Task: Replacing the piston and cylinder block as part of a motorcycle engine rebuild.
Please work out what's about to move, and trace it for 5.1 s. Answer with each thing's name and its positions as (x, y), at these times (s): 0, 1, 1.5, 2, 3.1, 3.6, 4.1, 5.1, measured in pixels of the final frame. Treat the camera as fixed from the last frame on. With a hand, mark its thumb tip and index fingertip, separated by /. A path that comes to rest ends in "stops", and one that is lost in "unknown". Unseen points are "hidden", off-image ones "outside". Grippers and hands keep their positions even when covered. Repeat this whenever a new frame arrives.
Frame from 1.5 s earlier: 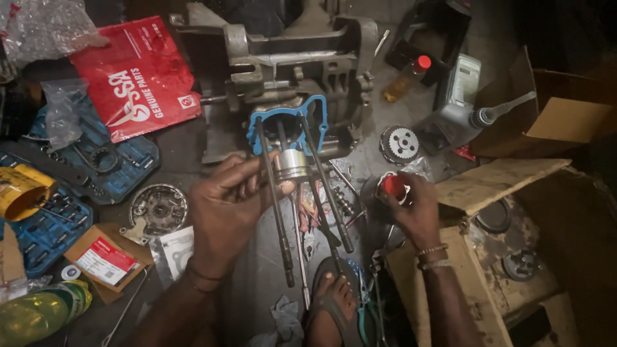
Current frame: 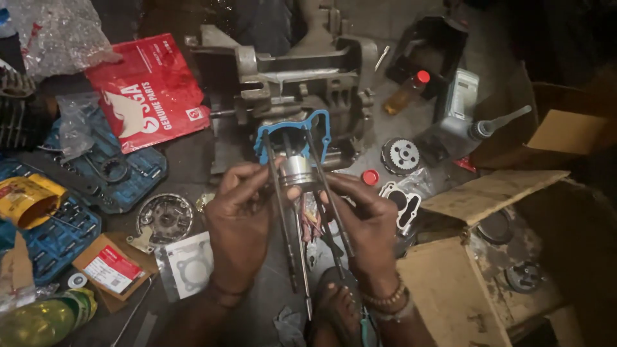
finned cylinder block: (400, 207) (400, 207) (400, 207) (400, 207) (400, 207) (390, 203) (388, 200) hidden
left hand: (294, 194)/(281, 158) (266, 205)/(265, 187) (266, 208)/(266, 186) (265, 210)/(265, 187) (271, 210)/(268, 195) (326, 285)/(339, 289) (327, 295)/(342, 293) unknown
right hand: (328, 196)/(325, 176) (320, 209)/(318, 180) (322, 203)/(320, 176) (316, 206)/(314, 178) (321, 205)/(319, 181) (398, 198)/(404, 185) (380, 215)/(395, 183) (366, 182)/(373, 163)

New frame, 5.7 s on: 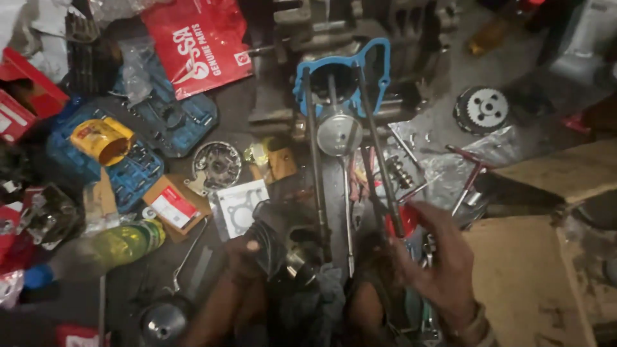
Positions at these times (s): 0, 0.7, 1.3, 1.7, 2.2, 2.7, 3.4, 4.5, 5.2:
red bottle cap: (402, 220) (298, 270) (297, 262) (416, 174) (471, 245) stops
finned cylinder block: (281, 243) (275, 240) (245, 241) (246, 231) (246, 237) (266, 298) outside hidden hidden
left hand: (253, 242)/(270, 231) (245, 248)/(280, 209) (219, 249)/(266, 184) (220, 254)/(250, 184) (211, 279)/(217, 262) (186, 219)/(224, 204) outside/(250, 250) unknown
right hand: (396, 238)/(417, 203) (320, 290)/(319, 253) (316, 276)/(329, 243) (416, 179)/(430, 167) (319, 298)/(327, 222) outside/(312, 253) outside outside outside

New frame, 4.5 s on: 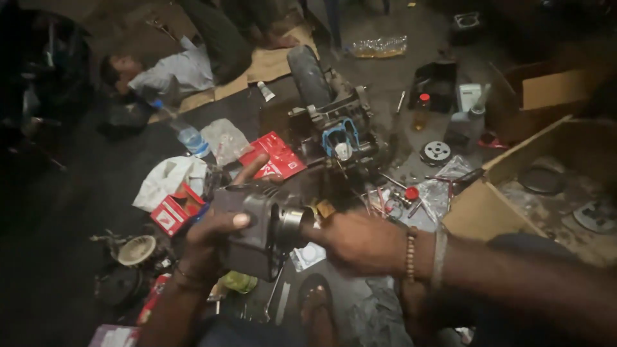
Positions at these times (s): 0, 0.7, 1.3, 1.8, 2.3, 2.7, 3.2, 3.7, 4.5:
finned cylinder block: (258, 229) (261, 225) (265, 223) (277, 219) (366, 179) (332, 192) (307, 181) (310, 180) (304, 180)
left hand: (239, 220)/(266, 160) (246, 214)/(263, 164) (253, 216)/(266, 161) (256, 199)/(272, 168) (302, 166)/(333, 170) (304, 171)/(329, 169) (280, 165)/(303, 158) (294, 168)/(314, 166) (279, 166)/(303, 162)
right hand: (335, 249)/(317, 233) (336, 265)/(299, 229) (360, 249)/(310, 218) (337, 261)/(321, 210) (386, 166)/(365, 157) (327, 139)/(331, 146) (376, 199)/(336, 189) (349, 236)/(329, 206) (343, 232)/(327, 195)

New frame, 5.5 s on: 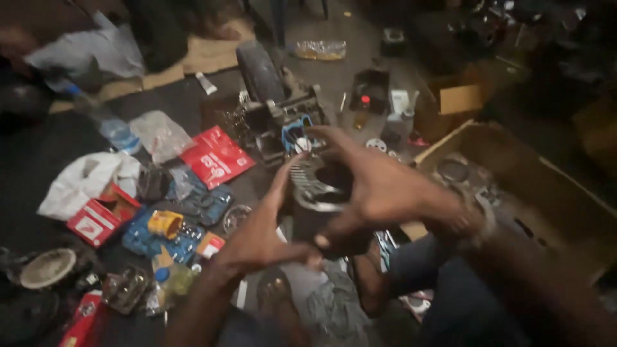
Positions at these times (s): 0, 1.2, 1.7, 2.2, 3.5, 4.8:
finned cylinder block: (326, 204) (270, 170) (254, 225) (323, 283) (320, 254) (320, 254)
grey rag: (335, 307) (335, 307) (335, 307) (335, 307) (359, 253) (368, 222)
left hand: (319, 247)/(308, 158) (250, 175)/(265, 160) (240, 228)/(249, 229) (316, 287)/(317, 288) (346, 263)/(345, 252) (366, 230)/(366, 229)
right hand: (326, 233)/(320, 118) (277, 255)/(277, 221) (478, 258)/(461, 252) (369, 285)/(363, 273) (357, 253)/(346, 247) (376, 247)/(377, 231)

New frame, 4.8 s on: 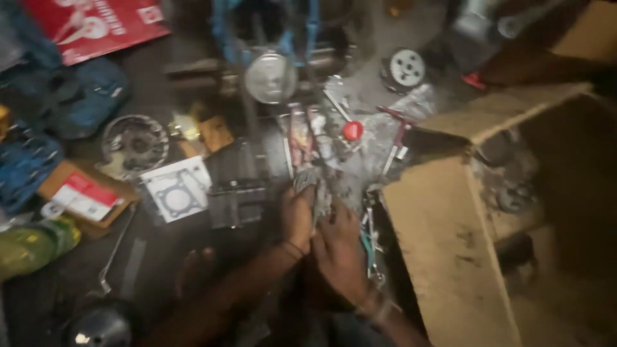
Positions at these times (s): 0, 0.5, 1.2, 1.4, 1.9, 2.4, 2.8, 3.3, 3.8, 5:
finned cylinder block: (239, 202) (239, 202) (239, 202) (239, 202) (239, 202) (239, 202) (239, 202) (239, 202) (239, 202) (258, 211)
grey rag: (326, 193) (305, 249) (238, 290) (241, 284) (251, 266) (265, 239) (401, 216) (391, 216) (321, 212) (290, 225)
left hand: (317, 186)/(318, 178) (321, 259)/(327, 235) (325, 220)/(339, 219) (316, 216)/(328, 213) (322, 232)/(312, 211) (270, 246)/(271, 214) (322, 194)/(347, 178) (372, 241)/(366, 204) (329, 201)/(335, 192) (245, 229)/(252, 187)
right hand: (325, 226)/(334, 201) (358, 231)/(354, 222) (355, 238)/(353, 226) (354, 234)/(352, 223) (331, 236)/(328, 225) (285, 224)/(284, 196) (373, 168)/(387, 158) (378, 186)/(344, 168) (329, 203)/(329, 191) (311, 222)/(321, 204)

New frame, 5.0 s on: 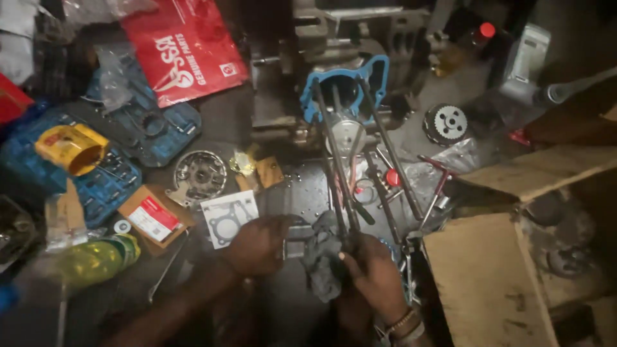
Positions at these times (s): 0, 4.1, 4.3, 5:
finned cylinder block: (292, 241) (462, 207) (443, 209) (429, 180)
grey rag: (325, 256) (295, 250) (295, 250) hidden
right hand: (344, 257)/(354, 241) (494, 235)/(493, 208) (489, 234)/(483, 205) (468, 176)/(467, 155)

